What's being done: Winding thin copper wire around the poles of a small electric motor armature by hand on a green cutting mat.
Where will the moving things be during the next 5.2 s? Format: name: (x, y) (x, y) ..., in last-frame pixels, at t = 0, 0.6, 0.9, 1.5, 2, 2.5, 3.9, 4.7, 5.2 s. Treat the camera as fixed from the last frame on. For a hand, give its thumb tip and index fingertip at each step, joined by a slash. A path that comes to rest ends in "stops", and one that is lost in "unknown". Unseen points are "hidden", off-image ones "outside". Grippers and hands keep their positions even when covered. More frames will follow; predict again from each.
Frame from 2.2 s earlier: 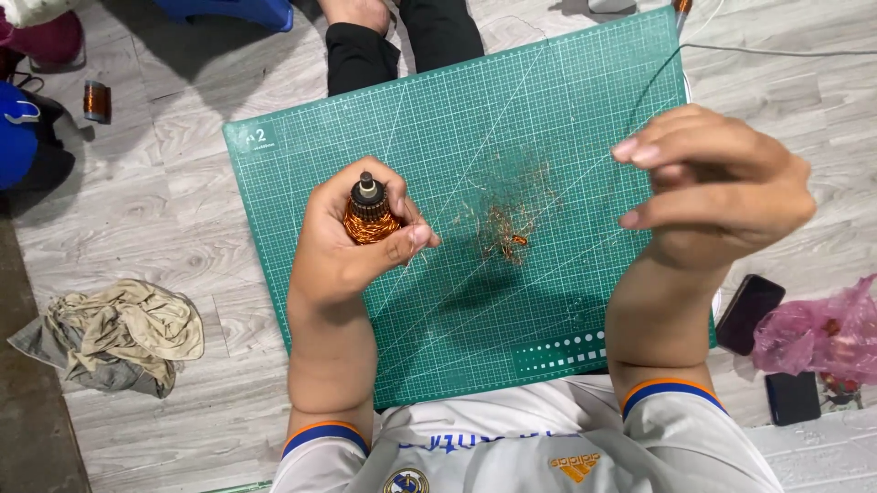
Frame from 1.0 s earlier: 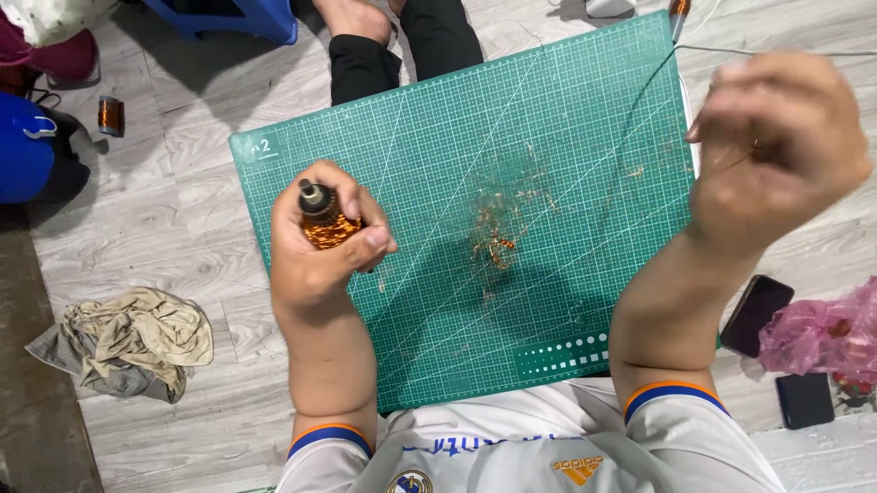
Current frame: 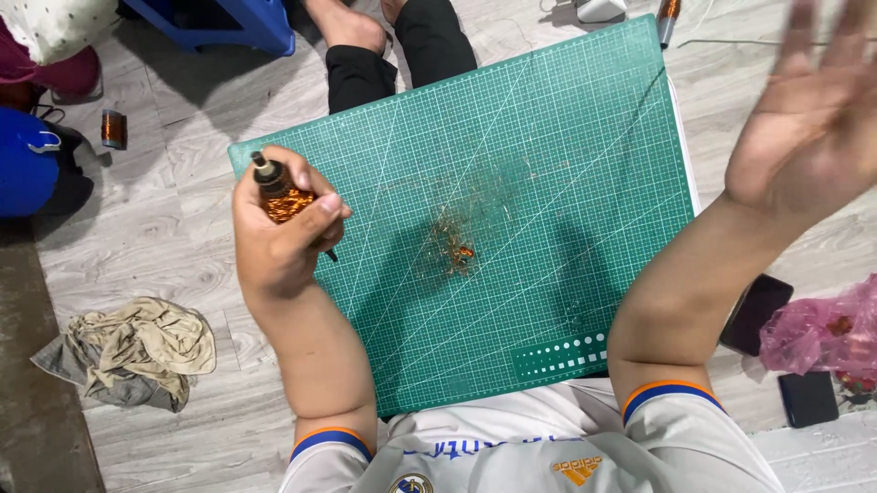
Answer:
copper-wound motor armature: (289, 204) (365, 225) (291, 230) (133, 245) (152, 218) (291, 205) (373, 251) (454, 216) (482, 261)
tangle of thin copper wire: (456, 244) (467, 247) (458, 243) (469, 246) (513, 236) (501, 232) (507, 177) (531, 184) (511, 229)
left hand: (334, 196)/(305, 184) (416, 218)/(389, 207) (346, 199)/(310, 209) (144, 218)/(111, 224) (178, 195)/(137, 194) (308, 197)/(303, 179) (370, 259)/(405, 246) (455, 214)/(485, 195) (517, 285)/(495, 239)
right hand: outside (449, 269)/(419, 220) (468, 231)/(471, 146) (707, 189)/(665, 212) (706, 187)/(715, 161) (595, 182)/(589, 188) (443, 223)/(426, 223) (452, 245)/(458, 250) (490, 206)/(480, 209)

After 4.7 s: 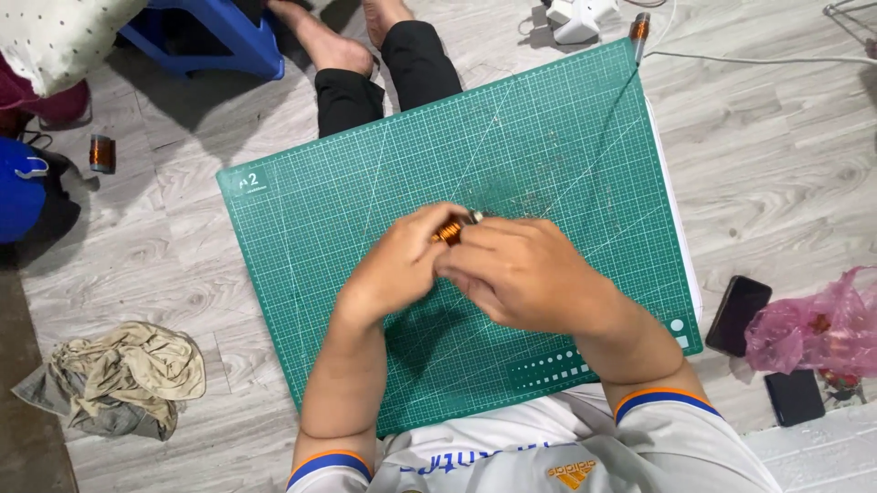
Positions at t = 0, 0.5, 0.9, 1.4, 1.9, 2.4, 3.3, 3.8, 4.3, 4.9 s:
copper-wound motor armature: (445, 236) (475, 281) (395, 231) (435, 231) (471, 284) (381, 246) (387, 194) (511, 267) (446, 274) (287, 258)
tangle of thin copper wire: (521, 205) (502, 250) (492, 259) (499, 219) (501, 252) (495, 245) (490, 238) (495, 243) (501, 247) (495, 257)
left hand: (446, 233)/(475, 214) (511, 303)/(488, 259) (429, 229)/(422, 199) (446, 228)/(468, 205) (494, 313)/(473, 190) (421, 256)/(410, 237) (406, 186)/(410, 156) (528, 284)/(516, 222) (475, 291)/(486, 210) (342, 232)/(300, 240)
right hand: (446, 268)/(451, 271) (481, 228)/(472, 230) (464, 238)/(449, 242) (468, 265)/(462, 265) (484, 238)/(487, 237) (466, 239)/(451, 247) (483, 282)/(476, 281) (511, 201)/(502, 203) (498, 206)/(506, 210) (529, 247)/(521, 238)

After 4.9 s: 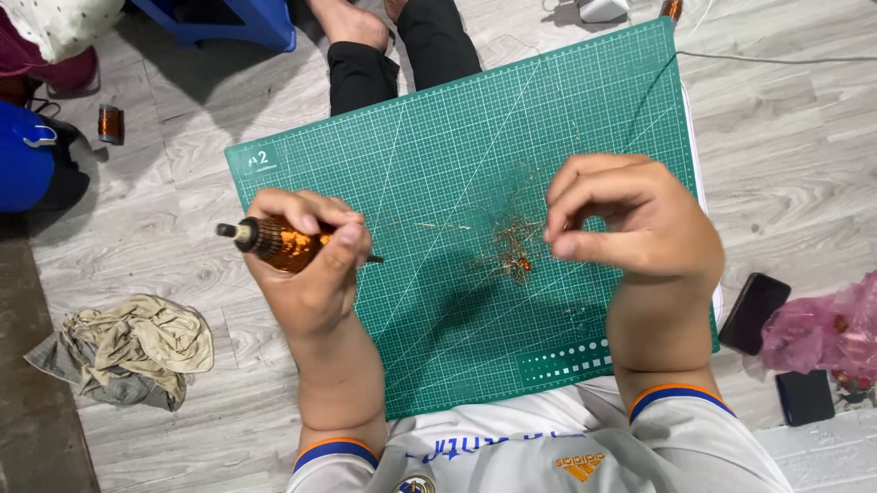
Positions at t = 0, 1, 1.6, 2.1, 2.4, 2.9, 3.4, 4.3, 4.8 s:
copper-wound motor armature: (295, 248) (238, 237) (230, 253) (231, 267) (215, 272) (208, 269) (176, 269) (161, 269) (161, 264)
tangle of thin copper wire: (514, 253) (521, 254) (520, 250) (519, 252) (519, 253) (529, 253) (528, 251) (552, 247) (535, 247)
left hand: (352, 222)/(308, 229) (283, 210)/(244, 219) (280, 224)/(241, 232) (289, 243)/(249, 248) (270, 243)/(231, 252) (259, 239)/(219, 248) (220, 240)/(178, 254) (199, 237)/(156, 254) (200, 233)/(154, 250)
right hand: (552, 245)/(544, 235) (690, 167)/(696, 166) (748, 252)/(860, 156) (864, 299)/outside (781, 201)/(745, 222) outside (739, 242)/(735, 247) (811, 356)/(805, 367) (744, 130)/(731, 129)

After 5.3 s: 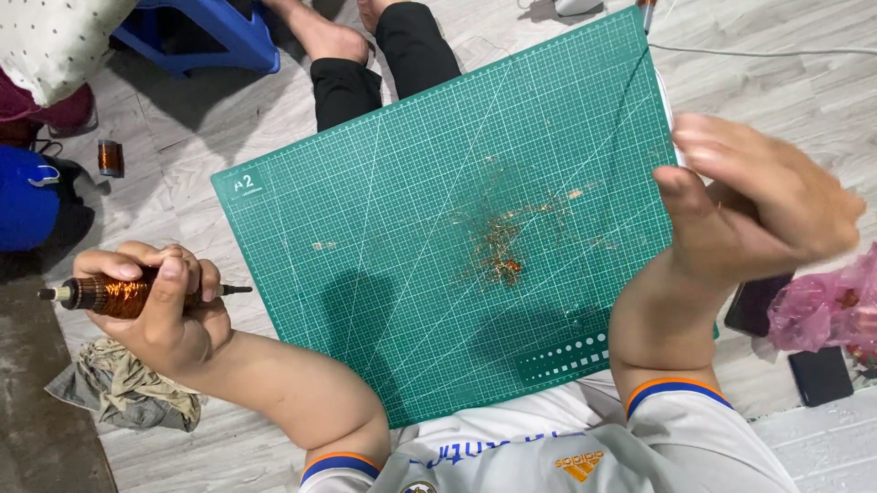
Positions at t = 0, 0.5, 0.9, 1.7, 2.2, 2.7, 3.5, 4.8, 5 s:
copper-wound motor armature: (137, 293) (201, 223) (190, 227) (152, 261) (143, 266) (135, 270) (130, 269) (108, 285) (103, 287)
tangle of thin copper wire: (500, 256) (497, 254) (499, 252) (512, 254) (523, 256) (526, 262) (510, 250) (506, 248) (503, 248)
left hand: (168, 258)/(132, 275) (237, 197)/(208, 203) (231, 202)/(202, 211) (184, 231)/(150, 244) (173, 235)/(139, 248) (164, 236)/(131, 249) (163, 240)/(130, 253) (132, 256)/(102, 269) (130, 254)/(98, 270)
right hand: (663, 163)/(696, 147) (753, 116)/(702, 95) (648, 118)/(726, 28) (660, 193)/(623, 222) (693, 263)/(683, 254) (629, 241)/(626, 264) (522, 118)/(601, 7) (553, 207)/(530, 149) (529, 206)/(519, 177)

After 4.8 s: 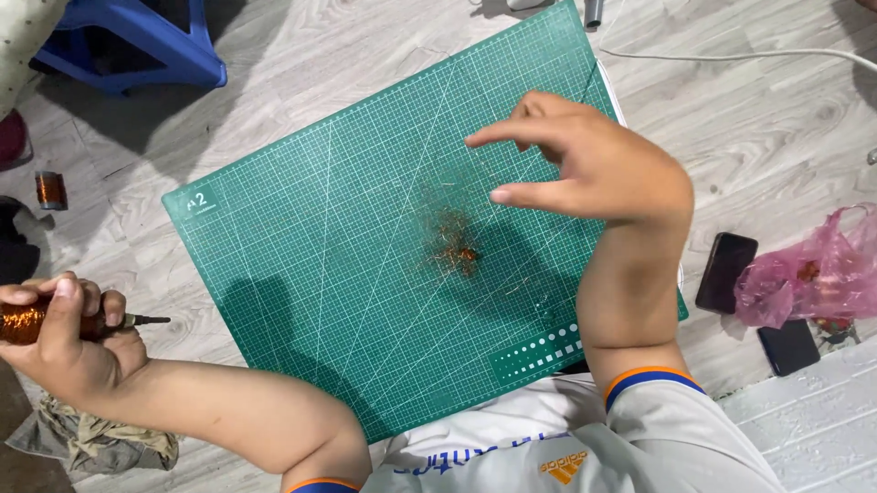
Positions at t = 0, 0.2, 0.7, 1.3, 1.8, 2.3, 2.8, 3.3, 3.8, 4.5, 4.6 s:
copper-wound motor armature: (41, 320) (36, 323) (22, 339) (76, 297) (349, 302) (359, 309) (354, 308) (374, 314) (309, 306) (306, 300) (303, 300)
tangle of thin copper wire: (455, 245) (456, 246) (456, 249) (461, 246) (433, 235) (433, 231) (440, 224) (441, 231) (443, 240) (421, 234) (421, 235)
left hand: (69, 288)/(34, 304) (66, 285)/(30, 306) (51, 300)/(18, 322) (115, 256)/(70, 276) (400, 284)/(386, 240) (415, 292)/(414, 280) (412, 288)/(406, 283) (394, 285)/(415, 297) (362, 275)/(355, 275) (360, 268)/(354, 271) (360, 269)/(350, 273)
right hand: (497, 199)/(469, 144) (477, 202)/(467, 174) (450, 171)/(476, 168) (543, 222)/(514, 227) (427, 282)/(416, 293) (418, 298)/(421, 299) (410, 292)/(409, 297) (428, 293)/(447, 300) (459, 266)/(488, 282) (404, 270)/(401, 261) (400, 282)/(403, 263)

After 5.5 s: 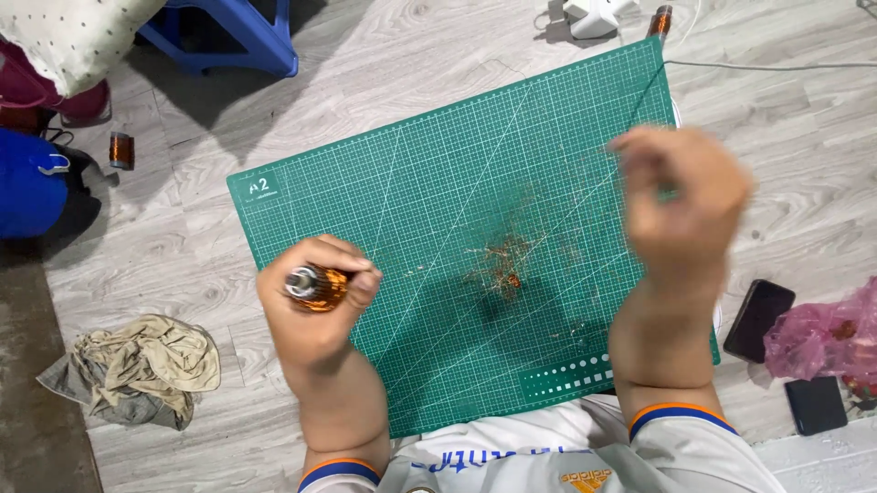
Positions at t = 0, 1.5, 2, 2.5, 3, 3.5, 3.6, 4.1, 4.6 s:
copper-wound motor armature: (319, 288) (389, 240) (426, 226) (468, 269) (358, 232) (416, 267) (428, 267) (428, 283) (414, 273)
tangle of thin copper wire: (507, 266) (500, 278) (482, 279) (515, 275) (511, 272) (511, 272) (509, 274) (498, 283) (509, 275)
left hand: (378, 275)/(366, 270) (407, 224)/(420, 222) (446, 233)/(443, 205) (490, 286)/(490, 242) (378, 237)/(384, 210) (440, 283)/(461, 251) (459, 279)/(472, 249) (456, 297)/(470, 280) (430, 285)/(455, 223)
right hand: (643, 141)/(614, 155) (455, 211)/(458, 220) (466, 239)/(460, 248) (477, 234)/(477, 237) (563, 213)/(568, 215) (559, 167)/(524, 108) (491, 244)/(449, 188) (476, 256)/(470, 263) (499, 186)/(495, 192)

